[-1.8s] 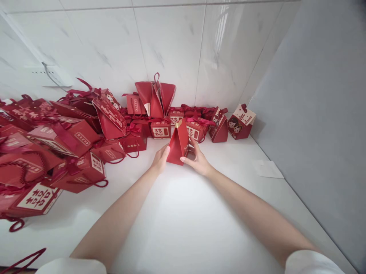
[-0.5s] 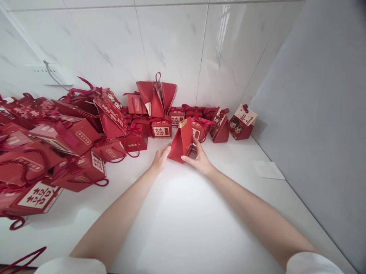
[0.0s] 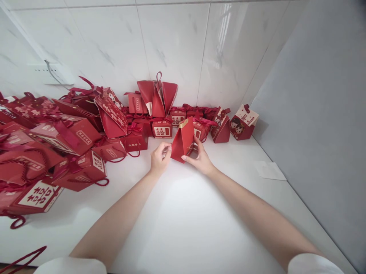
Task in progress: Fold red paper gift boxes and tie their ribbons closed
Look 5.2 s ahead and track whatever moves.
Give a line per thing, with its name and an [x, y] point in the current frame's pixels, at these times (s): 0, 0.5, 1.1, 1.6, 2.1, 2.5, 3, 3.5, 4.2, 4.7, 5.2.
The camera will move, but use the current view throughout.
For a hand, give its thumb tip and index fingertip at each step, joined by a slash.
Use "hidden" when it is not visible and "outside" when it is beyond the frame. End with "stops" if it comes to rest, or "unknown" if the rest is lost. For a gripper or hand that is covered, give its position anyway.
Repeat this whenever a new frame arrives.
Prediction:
left hand: [172, 148]/[172, 148] [173, 147]/[172, 148] [173, 147]/[172, 149] [173, 147]/[172, 148] [173, 145]/[175, 148] [173, 145]/[175, 148] [174, 147]/[176, 145] [177, 150]/[174, 139] [165, 141]/[173, 143] stops

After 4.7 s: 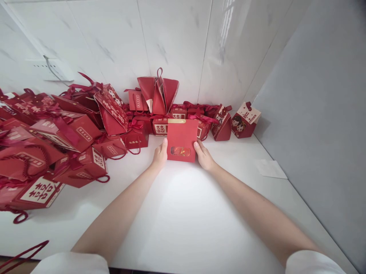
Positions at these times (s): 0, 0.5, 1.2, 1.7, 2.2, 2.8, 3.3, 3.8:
red gift box with clear window and gold tab: [182, 141] [182, 140] [183, 140] [183, 140] [187, 148] [184, 143] [186, 140] [188, 136]
left hand: [165, 139]/[173, 141] [166, 138]/[174, 139] [166, 139]/[173, 139] [166, 139]/[172, 137] [165, 143]/[179, 140] [169, 142]/[171, 132] [180, 150]/[179, 142] [176, 145]/[179, 138]
right hand: [195, 142]/[190, 137] [195, 142]/[190, 136] [196, 142]/[190, 136] [194, 143]/[191, 139] [200, 138]/[192, 140] [198, 142]/[196, 138] [190, 148]/[194, 139] [191, 148]/[193, 137]

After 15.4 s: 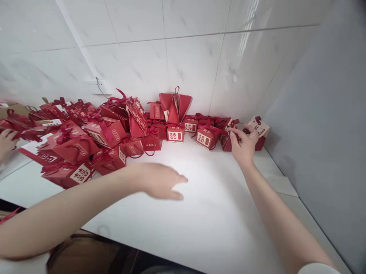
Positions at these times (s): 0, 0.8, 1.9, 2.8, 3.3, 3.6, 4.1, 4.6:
red gift box with bride and groom illustration: [230, 137] [217, 157] [199, 160] [201, 161] stops
left hand: [184, 198]/[190, 181] [205, 167]/[211, 154] [197, 148]/[198, 149] [200, 152]/[194, 155] [199, 153]/[192, 154] [199, 152]/[193, 155] [198, 152]/[191, 156] [198, 153]/[192, 158]
right hand: [232, 133]/[230, 129] [237, 148]/[231, 152] [209, 153]/[194, 144] [209, 151]/[208, 154] [207, 150]/[210, 154] [206, 149]/[209, 157] [209, 150]/[205, 155] [207, 153]/[206, 157]

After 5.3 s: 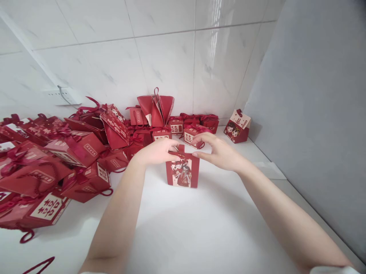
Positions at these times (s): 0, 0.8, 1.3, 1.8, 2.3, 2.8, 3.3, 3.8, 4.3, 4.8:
left hand: [183, 160]/[183, 156] [184, 154]/[184, 156] [188, 150]/[179, 156] [184, 144]/[179, 152] [184, 147]/[179, 155] [183, 153]/[178, 155] [182, 152]/[178, 153] [186, 155]/[180, 156] [182, 156]/[184, 152] [187, 153]/[182, 156]
right hand: [195, 153]/[192, 146] [193, 154]/[185, 154] [195, 151]/[193, 150] [190, 152]/[181, 151] [192, 152]/[184, 152] [192, 155]/[185, 153] [192, 159]/[186, 155] [190, 155]/[193, 156] [190, 155]/[192, 152] [194, 152]/[193, 156]

